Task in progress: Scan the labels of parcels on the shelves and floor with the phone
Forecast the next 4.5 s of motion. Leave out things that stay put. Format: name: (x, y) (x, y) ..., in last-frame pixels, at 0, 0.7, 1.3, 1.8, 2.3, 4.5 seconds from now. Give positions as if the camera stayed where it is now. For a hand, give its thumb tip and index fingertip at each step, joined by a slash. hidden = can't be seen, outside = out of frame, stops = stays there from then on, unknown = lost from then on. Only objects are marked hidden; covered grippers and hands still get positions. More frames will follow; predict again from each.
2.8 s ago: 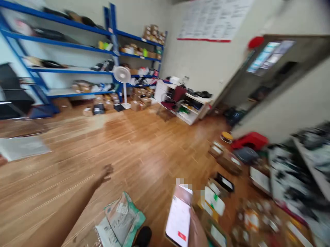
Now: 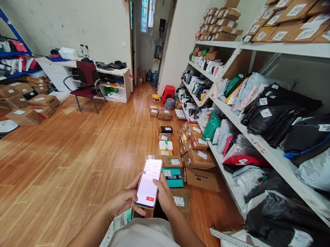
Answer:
smartphone: (149, 183) (165, 144) (181, 160) (166, 211) (161, 215) (165, 217)
left hand: (137, 200)/(144, 173) (159, 139)/(156, 142) (172, 147)/(171, 149) (168, 201)/(170, 206) (166, 222)/(169, 228) (153, 206)/(153, 209)
right hand: (153, 180)/(151, 172) (169, 140)/(166, 139) (183, 163)/(184, 164) (168, 216)/(168, 218) (158, 220)/(161, 219) (162, 217)/(167, 221)

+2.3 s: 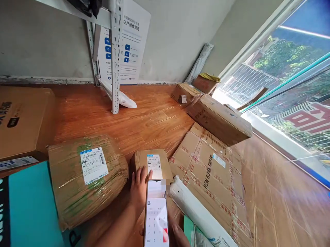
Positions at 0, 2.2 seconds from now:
smartphone: (156, 214) (159, 204)
left hand: (149, 182)/(152, 171) outside/(152, 243)
right hand: (177, 226)/(160, 205) (166, 217)/(158, 188)

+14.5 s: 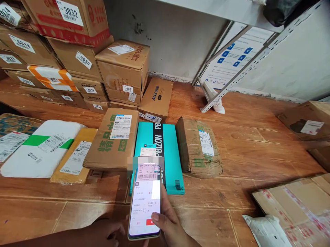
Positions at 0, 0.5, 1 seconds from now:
smartphone: (146, 200) (151, 196) (188, 169)
right hand: (152, 217)/(149, 178) (152, 221)/(154, 179) (187, 186)/(194, 155)

